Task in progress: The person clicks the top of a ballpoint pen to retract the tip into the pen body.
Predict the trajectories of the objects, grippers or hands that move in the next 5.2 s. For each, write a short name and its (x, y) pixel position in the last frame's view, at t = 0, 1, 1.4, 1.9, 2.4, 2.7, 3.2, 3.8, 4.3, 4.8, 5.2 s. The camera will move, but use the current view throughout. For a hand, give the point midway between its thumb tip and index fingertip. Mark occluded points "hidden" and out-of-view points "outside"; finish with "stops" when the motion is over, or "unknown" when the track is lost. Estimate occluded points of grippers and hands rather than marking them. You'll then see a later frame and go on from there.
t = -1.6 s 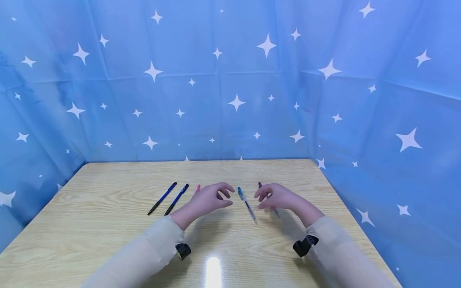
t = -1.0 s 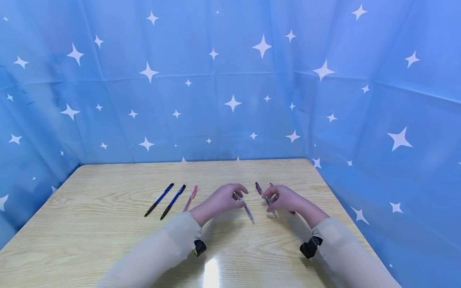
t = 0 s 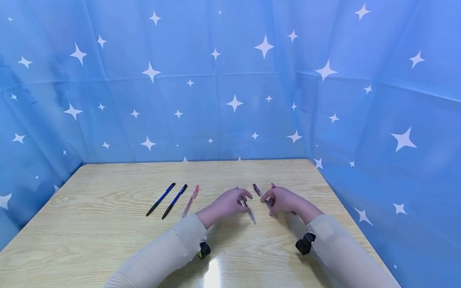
clear pen with purple top: (264, 200) (252, 184) (240, 177) (225, 174) (224, 176) (223, 177) (230, 178) (256, 186) (263, 200) stops
left hand: (257, 205) (247, 181) (239, 162) (232, 153) (230, 155) (229, 156) (235, 159) (243, 179) (246, 196) (246, 200) (253, 197)
right hand: (271, 209) (260, 194) (247, 189) (231, 188) (229, 190) (229, 190) (237, 193) (265, 198) (272, 212) (270, 213) (279, 201)

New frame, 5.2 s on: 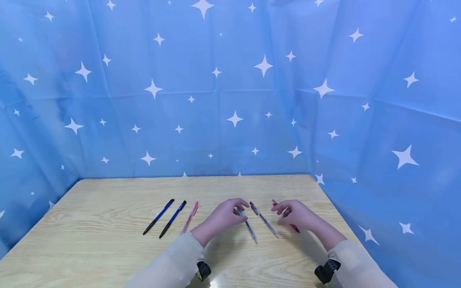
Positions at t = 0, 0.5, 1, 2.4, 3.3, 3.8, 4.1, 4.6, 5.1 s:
red pen with rubber grip: (285, 216) (285, 214) (286, 214) (267, 208) (234, 195) (224, 191) stops
left hand: (254, 213) (267, 213) (275, 214) (259, 197) (237, 171) (230, 168) (228, 170) stops
right hand: (281, 217) (291, 220) (291, 222) (275, 218) (241, 208) (232, 204) stops

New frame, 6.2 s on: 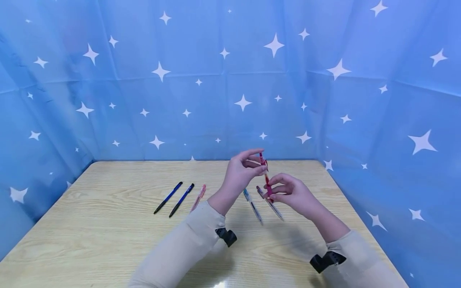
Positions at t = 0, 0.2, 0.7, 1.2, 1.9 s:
red pen with rubber grip: (267, 178) (277, 180) (288, 194) (291, 201) (290, 202)
left hand: (271, 158) (277, 163) (284, 183) (284, 196) (280, 197)
right hand: (275, 190) (284, 191) (295, 202) (300, 210) (298, 208)

